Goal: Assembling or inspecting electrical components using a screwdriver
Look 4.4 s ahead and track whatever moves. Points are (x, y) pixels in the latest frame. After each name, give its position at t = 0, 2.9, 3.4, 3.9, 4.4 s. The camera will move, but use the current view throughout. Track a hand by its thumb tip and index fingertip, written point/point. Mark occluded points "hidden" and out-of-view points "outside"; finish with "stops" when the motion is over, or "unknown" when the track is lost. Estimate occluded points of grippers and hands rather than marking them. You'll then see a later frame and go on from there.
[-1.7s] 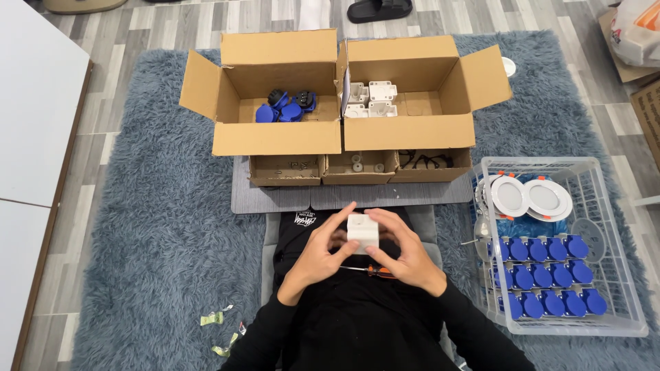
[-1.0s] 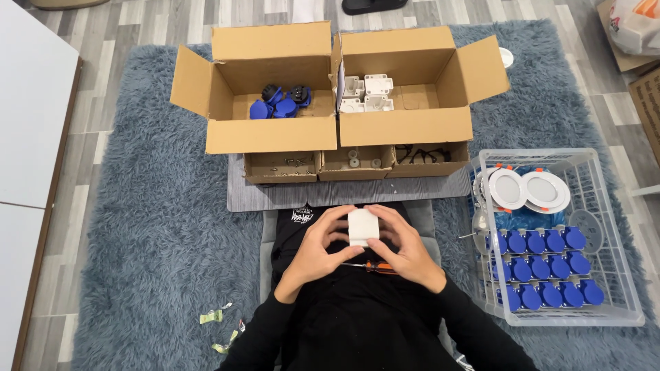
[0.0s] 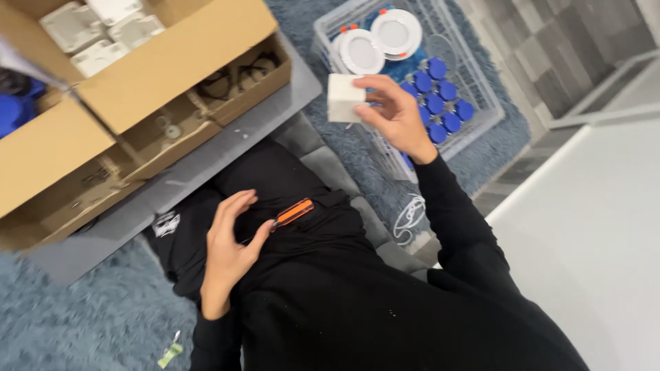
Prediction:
white plastic socket housing: (346, 98) outside stops
left hand: (272, 221)/(252, 194) (255, 221)/(247, 206) (259, 219)/(250, 204) (258, 215)/(250, 200) (258, 214)/(251, 198)

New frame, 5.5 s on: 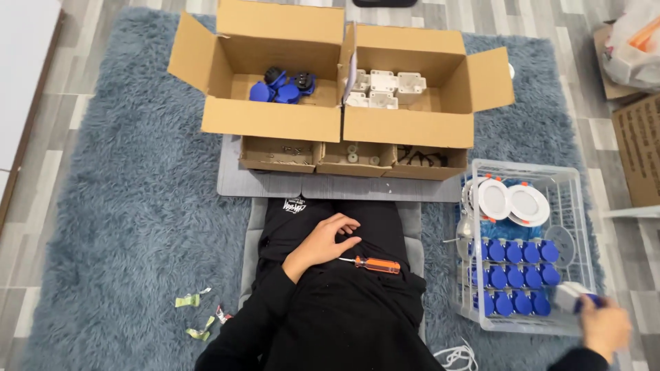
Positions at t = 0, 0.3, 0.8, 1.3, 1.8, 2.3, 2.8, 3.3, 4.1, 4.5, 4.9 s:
white socket with blue cap: (575, 299) (558, 239) (346, 211) (343, 198) stops
left hand: (356, 241)/(357, 229) (359, 243)/(361, 229) (342, 221)/(347, 200) (338, 201)/(344, 189) (344, 198)/(337, 195) (337, 199)/(344, 189) (349, 198)/(338, 187) (350, 200)/(340, 197) (351, 196)/(332, 192) (343, 196)/(341, 187) (349, 197)/(332, 192)
right hand: (583, 295)/(598, 298) (575, 253)/(587, 239) (360, 217)/(358, 201) (354, 203)/(355, 189) (339, 212)/(352, 187) (341, 209)/(354, 186) stops

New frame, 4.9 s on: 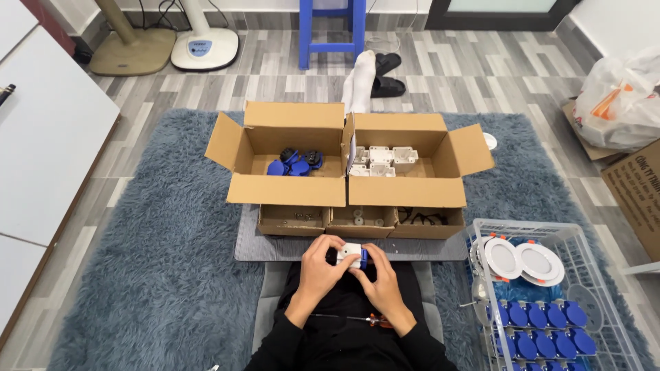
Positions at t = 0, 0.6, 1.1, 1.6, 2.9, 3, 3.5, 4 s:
left hand: (356, 256)/(340, 252) (358, 256)/(347, 247) (349, 258)/(350, 246) (346, 258)/(355, 248) (362, 269)/(361, 254) stops
right hand: (352, 270)/(363, 246) (351, 270)/(362, 246) (351, 270)/(362, 246) (351, 269)/(362, 246) (355, 269)/(362, 246) (356, 271)/(365, 245) (377, 276)/(385, 247) (390, 273)/(396, 247)

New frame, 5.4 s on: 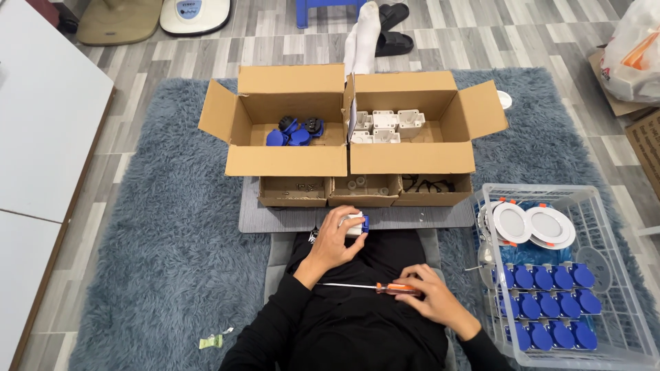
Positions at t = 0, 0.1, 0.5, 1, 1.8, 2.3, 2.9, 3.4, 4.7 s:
orange-handled screwdriver: (384, 289) (392, 282) (438, 249) (434, 243) (430, 245) stops
right hand: (400, 298)/(395, 285) (409, 290)/(403, 278) (463, 256)/(457, 244) (459, 251)/(454, 240) (447, 251)/(441, 243) (447, 246)/(440, 242) (447, 245)/(444, 235) (448, 239)/(437, 239) (449, 241)/(444, 230)

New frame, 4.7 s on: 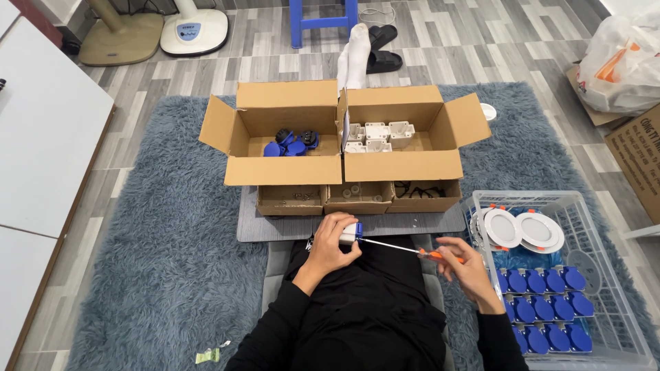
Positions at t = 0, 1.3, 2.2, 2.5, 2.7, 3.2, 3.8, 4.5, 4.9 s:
orange-handled screwdriver: (423, 253) (424, 248) (425, 253) (425, 254) (425, 252) (425, 253) (433, 251) (441, 245) (435, 247)
left hand: (356, 242)/(357, 220) (356, 243)/(355, 221) (355, 247)/(355, 226) (355, 248)/(355, 227) (355, 248)/(354, 226) (354, 247)/(353, 224) (359, 241)/(363, 234) (304, 207)/(298, 204) (358, 252)/(356, 224)
right hand: (443, 248)/(438, 238) (441, 248)/(438, 238) (449, 247)/(436, 250) (444, 255)/(439, 247) (443, 260)/(440, 246) (442, 258)/(437, 251) (451, 258)/(447, 251) (463, 255)/(456, 244) (461, 252)/(451, 243)

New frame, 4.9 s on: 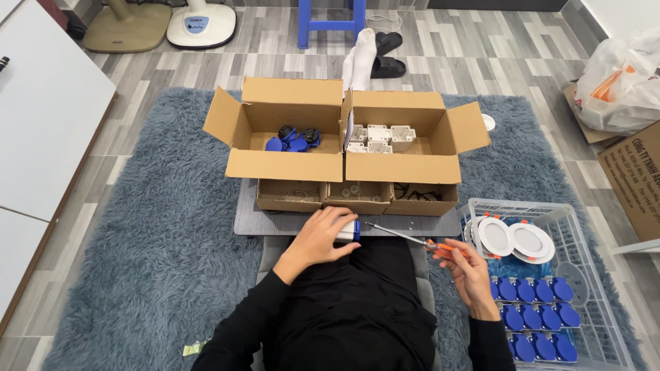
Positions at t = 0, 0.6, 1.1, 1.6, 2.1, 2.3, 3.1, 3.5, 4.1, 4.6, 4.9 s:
orange-handled screwdriver: (430, 244) (425, 245) (421, 245) (420, 248) (417, 251) (417, 249) (416, 249) (416, 249) (416, 254) (416, 253) (417, 248)
left hand: (354, 243)/(354, 215) (346, 242)/(356, 226) (356, 240)/(355, 233) (355, 237)/(355, 231) (355, 235)/(355, 229) (354, 235)/(354, 229) (354, 235)/(352, 231) (353, 234)/(352, 231) (352, 233)/(353, 228) stops
right hand: (456, 251)/(446, 241) (452, 248)/(441, 242) (449, 247)/(438, 243) (446, 247)/(436, 245) (434, 254)/(429, 252) (433, 259)/(432, 246) (435, 258)/(432, 243) (436, 253)/(431, 247) (435, 253)/(429, 244) (438, 247)/(426, 251) (434, 256)/(431, 244)

